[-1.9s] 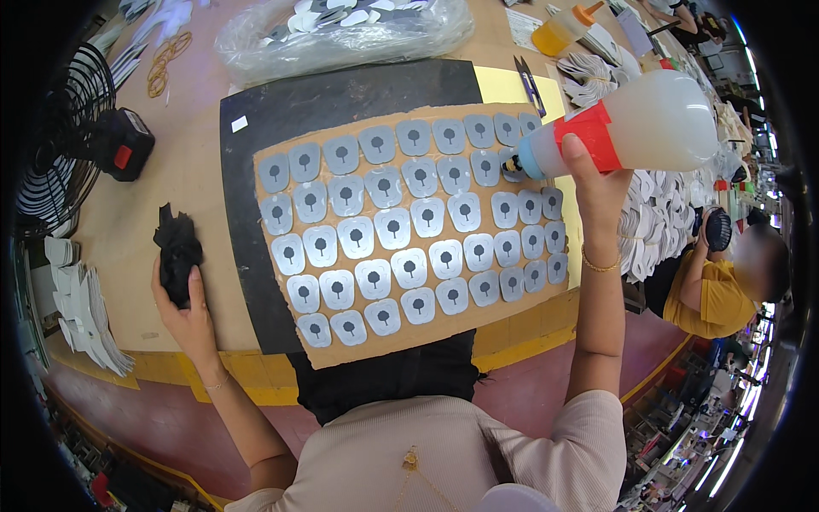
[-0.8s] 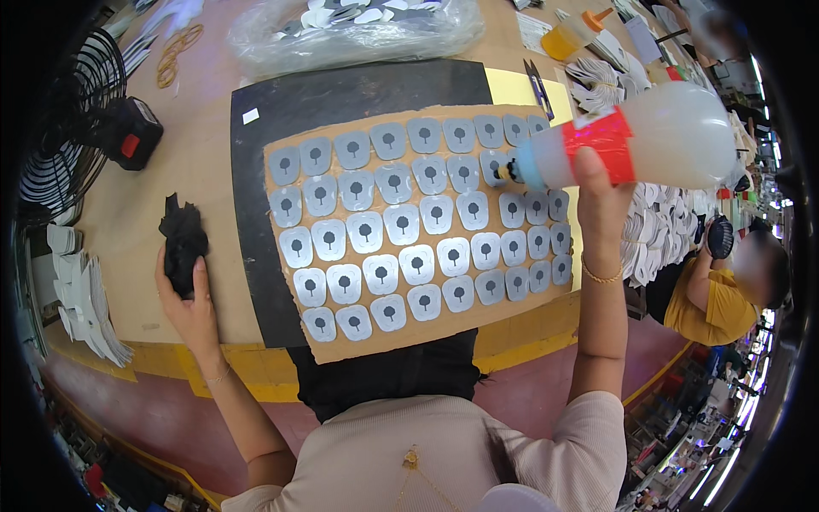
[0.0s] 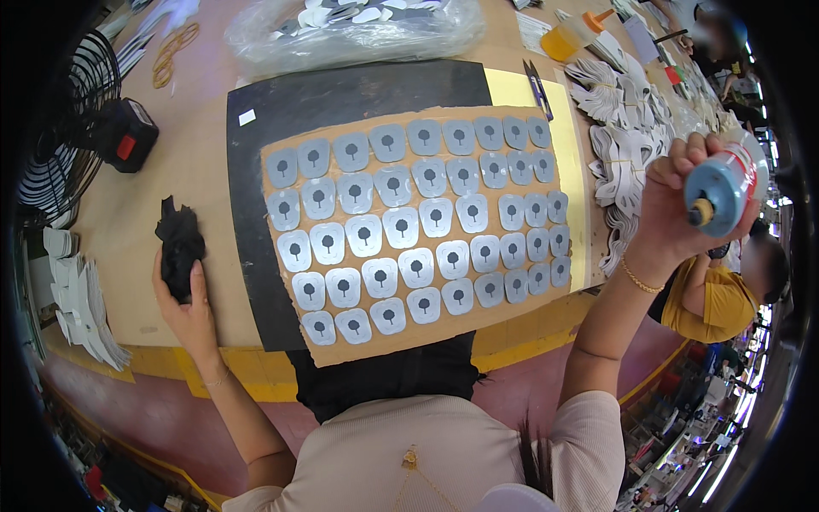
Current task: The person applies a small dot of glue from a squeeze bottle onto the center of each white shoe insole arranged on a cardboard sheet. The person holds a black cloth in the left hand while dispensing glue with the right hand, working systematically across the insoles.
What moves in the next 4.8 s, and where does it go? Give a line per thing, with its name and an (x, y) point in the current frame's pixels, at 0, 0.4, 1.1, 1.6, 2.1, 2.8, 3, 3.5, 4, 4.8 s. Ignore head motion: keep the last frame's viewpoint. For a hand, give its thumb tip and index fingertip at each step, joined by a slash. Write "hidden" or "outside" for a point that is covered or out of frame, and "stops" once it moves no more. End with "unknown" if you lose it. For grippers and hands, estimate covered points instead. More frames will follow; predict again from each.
translucent glue squeeze bottle with red tape and blue cap: (729, 179) (649, 156) (698, 189) (651, 138) (646, 138) (738, 202) (700, 188) (678, 176) stops
small gray insole piece with black mark: (539, 132) (539, 132) (539, 132) (539, 132) (533, 133) (532, 141) (532, 141) (532, 141) (534, 137) (524, 124)
right hand: (754, 220)/(707, 136) (605, 145)/(625, 137) (691, 164)/(696, 140) (608, 124)/(629, 116) (602, 124)/(617, 116) (744, 219)/(730, 174) (713, 202)/(692, 158) (686, 190)/(666, 146) stops

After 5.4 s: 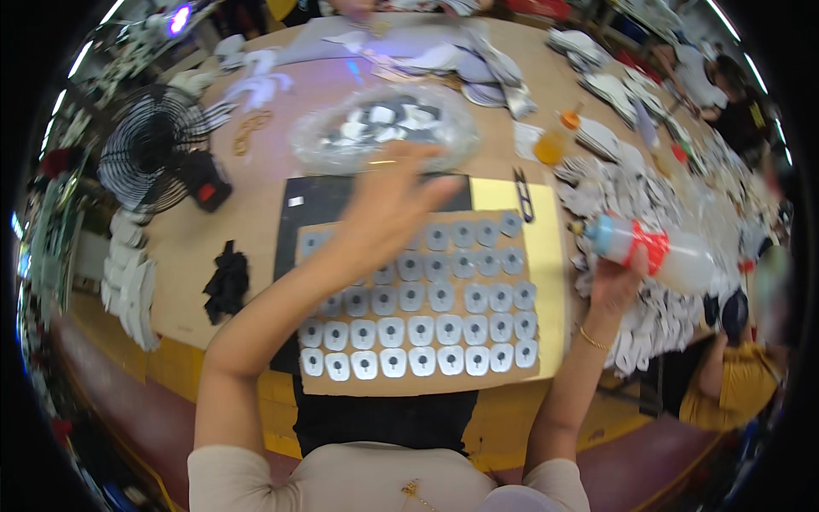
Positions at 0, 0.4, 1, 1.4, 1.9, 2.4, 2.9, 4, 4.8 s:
translucent glue squeeze bottle with red tape and blue cap: (653, 252) (604, 183) (585, 176) (620, 198) (589, 182) (589, 187) (666, 235) (603, 189) (586, 183)
left hand: (439, 190)/(425, 157) (214, 328)/(181, 309) (226, 332)/(199, 314) stops
right hand: (635, 246)/(634, 219) (557, 186)/(577, 173) (535, 184)/(560, 169) (577, 186)/(604, 168) (545, 184)/(569, 169) (547, 183)/(568, 168) (635, 213)/(655, 187) (589, 193)/(583, 177) (567, 193)/(568, 175)

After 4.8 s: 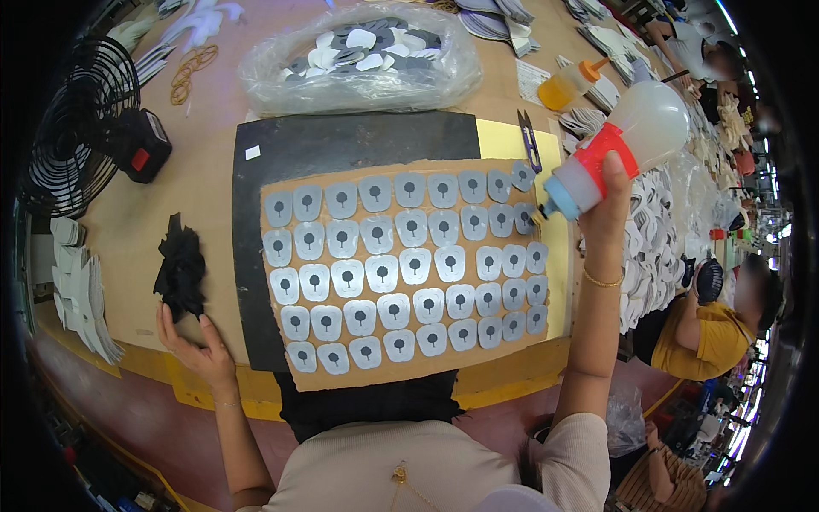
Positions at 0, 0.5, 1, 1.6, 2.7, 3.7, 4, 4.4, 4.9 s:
translucent glue squeeze bottle with red tape and blue cap: (617, 147) (592, 150) (604, 149) (609, 138) (609, 164) (562, 141) (557, 150) (522, 131) (502, 126)
right hand: (601, 155)/(593, 131) (546, 160)/(571, 136) (566, 146)/(581, 128) (576, 133)/(581, 123) (547, 149)/(574, 127) (495, 154)/(519, 126) (476, 155)/(506, 117) (446, 163)/(475, 120) (425, 159)/(451, 112)

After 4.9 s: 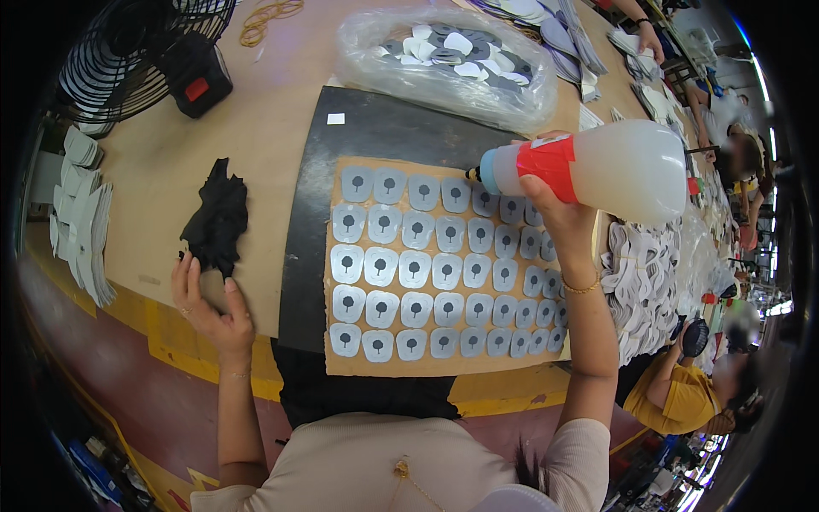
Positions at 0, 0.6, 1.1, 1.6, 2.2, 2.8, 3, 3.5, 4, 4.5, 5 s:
translucent glue squeeze bottle with red tape and blue cap: (585, 169) (559, 154) (541, 144) (511, 128) (469, 115) (450, 117) (461, 114) (442, 121) (481, 119) (485, 105) (487, 109)
right hand: (515, 178)/(542, 142) (484, 173)/(513, 132) (460, 164)/(490, 115) (428, 154)/(458, 106) (390, 154)/(416, 101) (376, 167)/(399, 115) (387, 152)/(415, 91) (373, 167)/(399, 106) (415, 157)/(438, 105) (457, 120)/(455, 90) (418, 141)/(453, 100)

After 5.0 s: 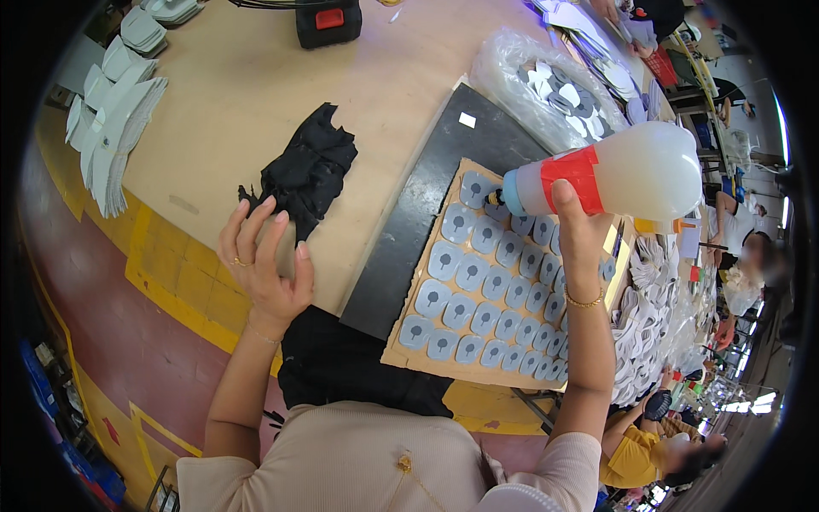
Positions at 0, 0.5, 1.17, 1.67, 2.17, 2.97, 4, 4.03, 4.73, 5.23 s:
translucent glue squeeze bottle with red tape and blue cap: (604, 177) (618, 174) (599, 171) (614, 184) (599, 179) (642, 196) (626, 194) stops
right hand: (550, 180)/(572, 152) (598, 177)/(593, 152) (549, 173)/(567, 151) (576, 188)/(584, 166) (560, 186)/(571, 161) (681, 204)/(620, 201) (596, 189)/(599, 173) (592, 190)/(599, 175) (599, 197)/(599, 178) (627, 198)/(613, 174)

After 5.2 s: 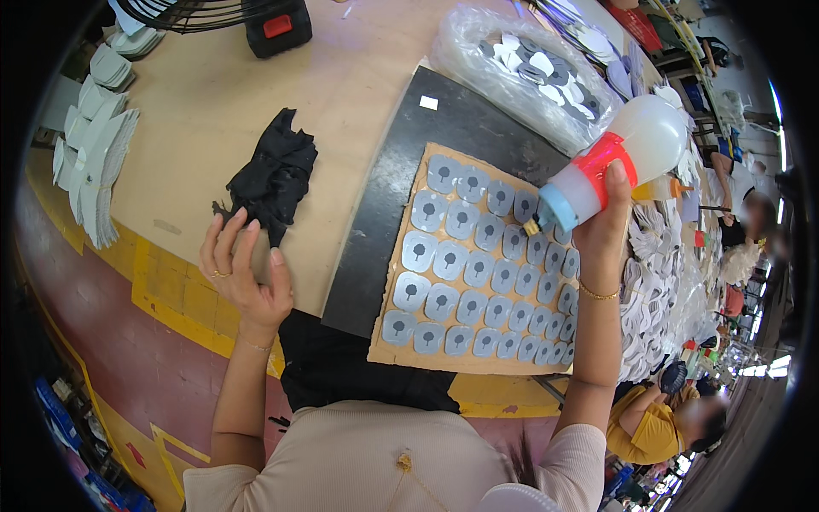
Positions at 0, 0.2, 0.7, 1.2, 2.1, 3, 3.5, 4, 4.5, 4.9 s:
translucent glue squeeze bottle with red tape and blue cap: (614, 163) (621, 168) (623, 172) (610, 166) (612, 169) (633, 178) (626, 177) (632, 179) (630, 187) (628, 187)
right hand: (613, 164)/(597, 141) (603, 165)/(601, 145) (603, 169)/(601, 152) (579, 164)/(584, 150) (593, 168)/(589, 152) (640, 175)/(619, 158) (600, 172)/(604, 161) (612, 174)/(608, 167) (618, 185)/(605, 170) (600, 187)/(603, 174)

